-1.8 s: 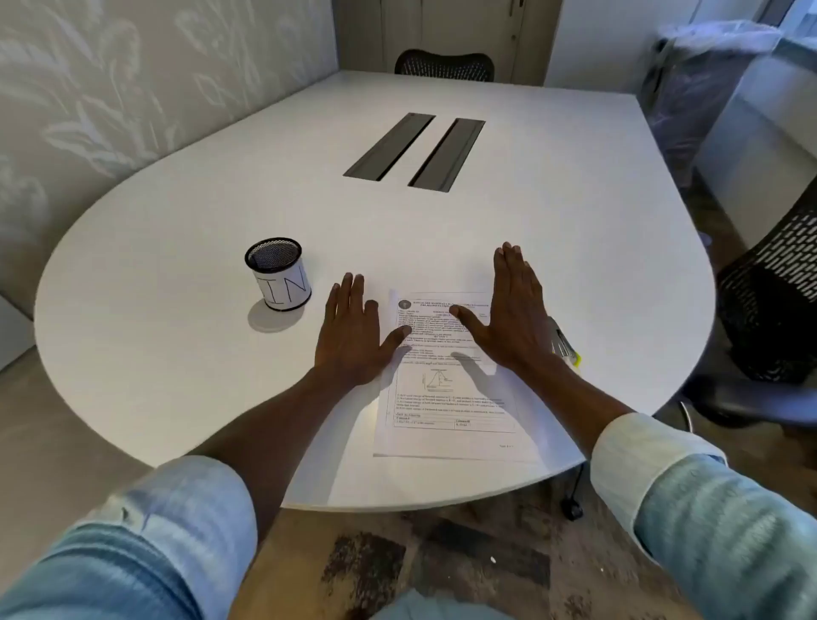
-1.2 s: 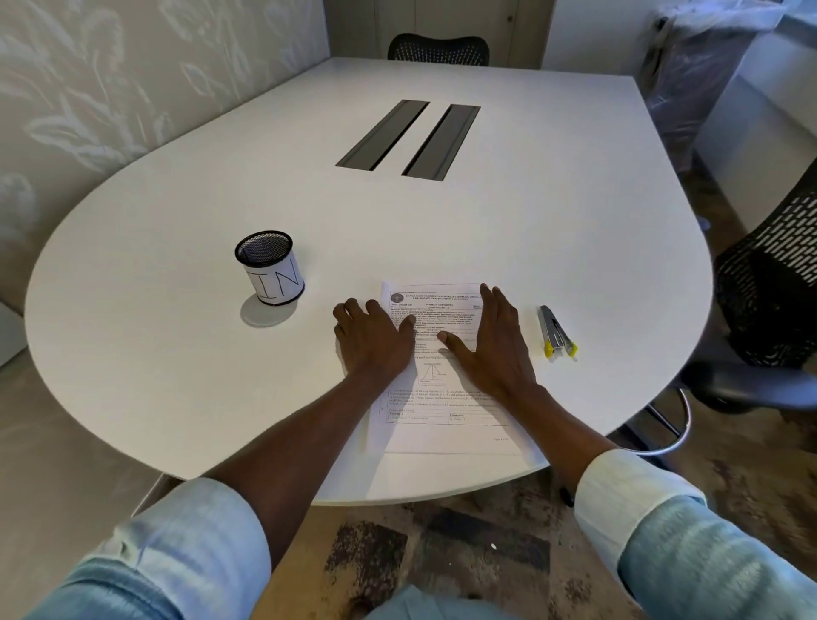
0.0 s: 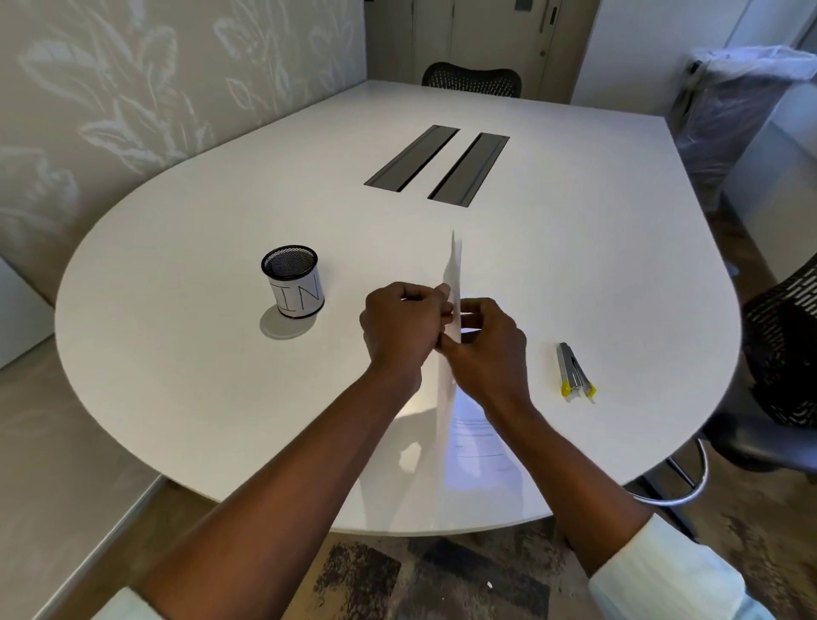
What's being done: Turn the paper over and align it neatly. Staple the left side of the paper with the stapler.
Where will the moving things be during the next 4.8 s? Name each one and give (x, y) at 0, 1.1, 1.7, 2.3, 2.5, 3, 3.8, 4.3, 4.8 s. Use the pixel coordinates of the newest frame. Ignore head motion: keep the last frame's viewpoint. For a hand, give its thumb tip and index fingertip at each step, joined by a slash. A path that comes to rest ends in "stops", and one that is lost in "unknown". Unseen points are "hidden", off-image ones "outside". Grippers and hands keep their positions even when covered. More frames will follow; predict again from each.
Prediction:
stack of printed paper sheets: (452, 358) (454, 422) (461, 429) stops
silver and yellow stapler: (574, 373) (574, 373) (574, 373) (565, 359) (561, 357) (492, 339) (455, 330) stops
left hand: (442, 293)/(442, 303) (393, 364)/(377, 376) (433, 371)/(402, 347) (449, 369)/(415, 341) (449, 368)/(421, 340) (448, 369)/(419, 340) (447, 367)/(418, 337) stops
right hand: (432, 330)/(453, 309) (487, 366)/(493, 344) (494, 370)/(491, 361) (548, 367)/(565, 348) (558, 367)/(557, 347) (499, 333)/(485, 325) (441, 329)/(443, 321) (443, 332)/(442, 324) (447, 323)/(445, 317)

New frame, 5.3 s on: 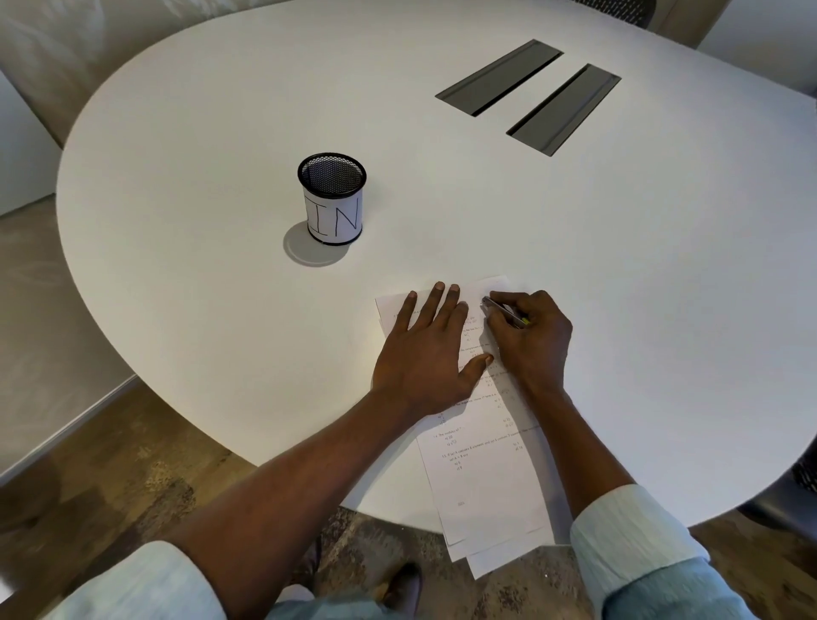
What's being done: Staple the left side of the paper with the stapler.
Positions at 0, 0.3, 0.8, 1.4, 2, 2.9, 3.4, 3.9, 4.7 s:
silver and yellow stapler: (508, 311) (501, 310) (516, 307) (503, 309) (524, 304) (508, 308) (506, 309) (498, 307) (507, 308)
right hand: (491, 306)/(493, 295) (490, 305)/(490, 294) (503, 299)/(504, 288) (490, 303)/(492, 292) (514, 293)/(517, 282) (494, 306)/(500, 297) stops

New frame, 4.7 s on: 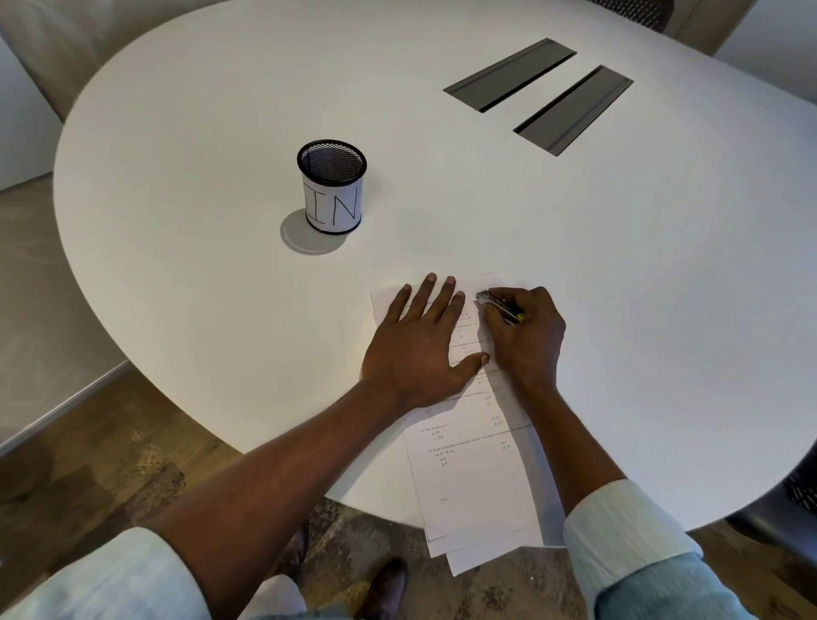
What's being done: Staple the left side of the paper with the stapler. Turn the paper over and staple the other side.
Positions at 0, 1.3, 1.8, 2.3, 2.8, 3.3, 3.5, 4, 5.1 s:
stack of printed paper sheets: (460, 415) (460, 415) (460, 415) (460, 415) (460, 415) (460, 415) (460, 415) (460, 415) (471, 397)
silver and yellow stapler: (502, 306) (505, 305) (507, 303) (508, 306) (505, 304) (531, 296) (557, 306) (597, 370) (602, 380)
left hand: (481, 348)/(457, 287) (480, 350)/(456, 288) (479, 349)/(455, 287) (480, 348)/(455, 287) (480, 349)/(456, 287) (481, 349)/(455, 287) (481, 349)/(454, 287) (482, 350)/(455, 291) (498, 286)/(489, 265)
right hand: (487, 303)/(492, 292) (486, 305)/(492, 284) (491, 302)/(499, 279) (488, 294)/(499, 286) (488, 293)/(496, 286) (527, 281)/(529, 284) (562, 294)/(561, 290) (587, 370)/(598, 350) (592, 378)/(604, 362)

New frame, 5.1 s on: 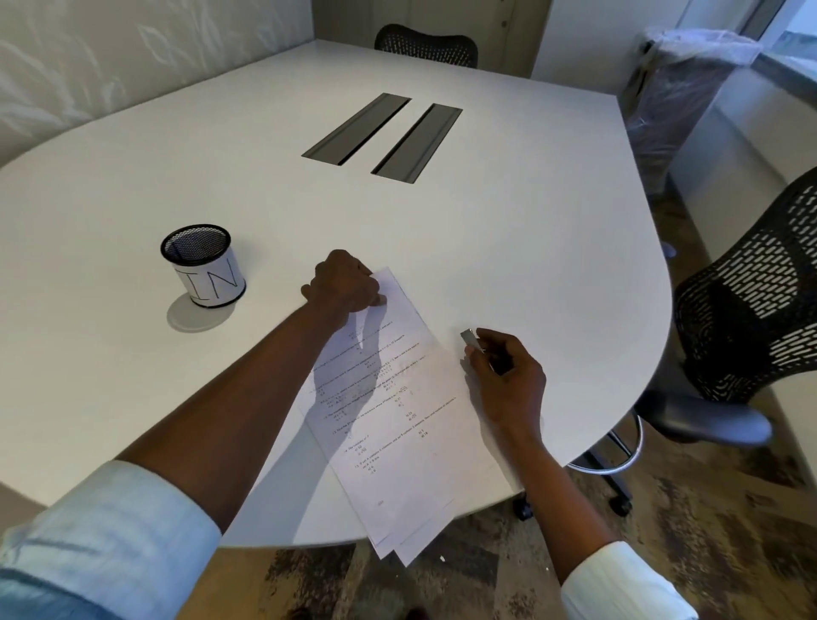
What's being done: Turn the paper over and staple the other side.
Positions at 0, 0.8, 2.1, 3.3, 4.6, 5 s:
stack of printed paper sheets: (389, 407) (404, 350) (413, 380) (432, 399) stops
silver and yellow stapler: (484, 350) (478, 282) (396, 416) (367, 403) stops
left hand: (380, 302)/(367, 288) (366, 246)/(362, 236) (312, 367)/(308, 381) (327, 404)/(324, 408) (330, 419)/(323, 416) (330, 387)/(318, 422)
right hand: (476, 351)/(481, 335) (447, 293)/(457, 285) (384, 427)/(387, 421) (349, 402)/(348, 382) (345, 413)/(347, 389) (348, 410)/(349, 392)

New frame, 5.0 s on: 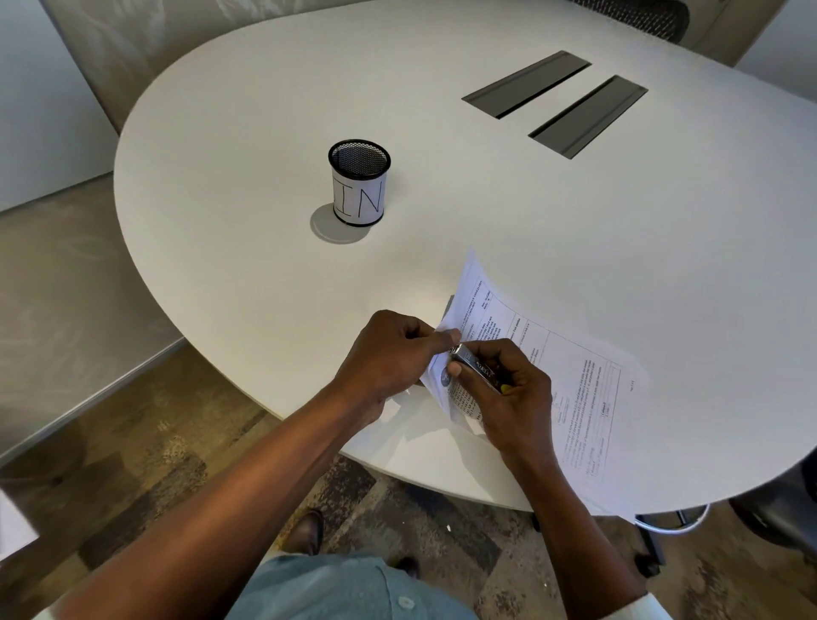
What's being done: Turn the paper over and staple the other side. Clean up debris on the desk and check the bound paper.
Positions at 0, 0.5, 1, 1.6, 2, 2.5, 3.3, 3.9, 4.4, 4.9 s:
stack of printed paper sheets: (543, 386) (538, 382) (537, 383) (532, 384) (530, 383) (518, 383) (512, 383) (508, 380) (499, 379) (501, 393)
silver and yellow stapler: (481, 367) (484, 365) (486, 363) (474, 370) (474, 368) (493, 353) (683, 407) (676, 419) (664, 420) (648, 422)
left hand: (449, 339)/(428, 367) (447, 345)/(435, 361) (453, 343)/(451, 357) (443, 349)/(406, 373) (438, 341)/(421, 366) (426, 341)/(407, 360) (421, 342)/(404, 356) (415, 336)/(400, 353) (416, 334)/(398, 354) (405, 339)/(394, 359)
right hand: (457, 367)/(465, 350) (462, 365)/(466, 349) (466, 363)/(471, 346) (453, 367)/(457, 352) (452, 366)/(457, 349) (480, 350)/(489, 335) (672, 399)/(683, 388) (659, 409)/(675, 405) (630, 347)/(647, 340) (383, 287)/(386, 280)

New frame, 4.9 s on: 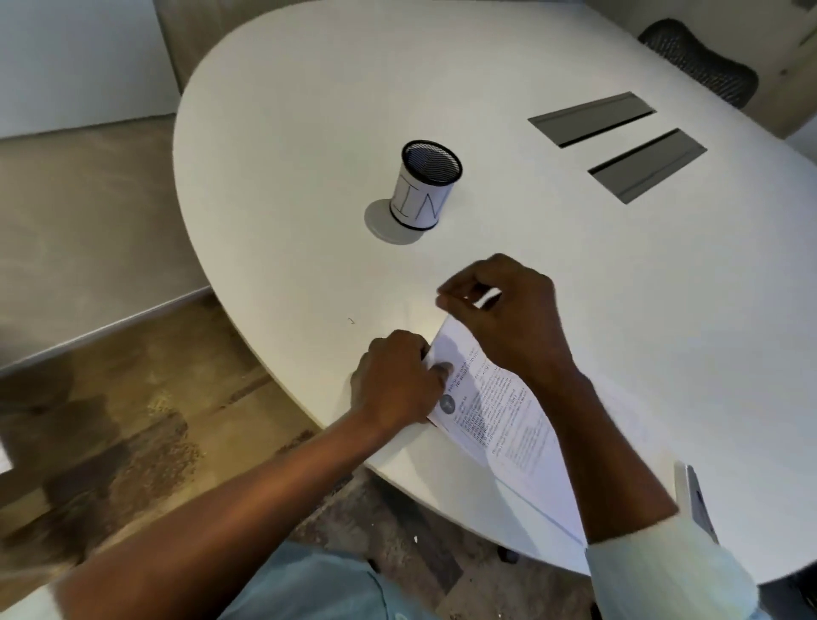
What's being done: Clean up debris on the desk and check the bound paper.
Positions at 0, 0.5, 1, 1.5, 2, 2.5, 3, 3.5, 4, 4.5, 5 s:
stack of printed paper sheets: (536, 435) (531, 439) (525, 431) (531, 419) (538, 409) (530, 413) (530, 408) (548, 320) (649, 241) (619, 285) (611, 287)
left hand: (445, 357)/(430, 374) (445, 355)/(430, 361) (445, 357)/(422, 374) (444, 358)/(427, 373) (443, 357)/(419, 374) (444, 356)/(421, 372) (442, 336)/(423, 349) (522, 199)/(478, 213) (552, 213)/(557, 204) (534, 254)/(541, 245) (526, 265)/(529, 251)
right hand: (439, 302)/(444, 295) (362, 317)/(357, 304) (352, 316)/(349, 311) (394, 227)/(397, 222) (458, 139)/(447, 142) (464, 142)/(454, 141) (511, 270)/(517, 262) (603, 297)/(613, 278) (709, 286)/(740, 268) (639, 346)/(669, 327) (616, 360)/(649, 343)

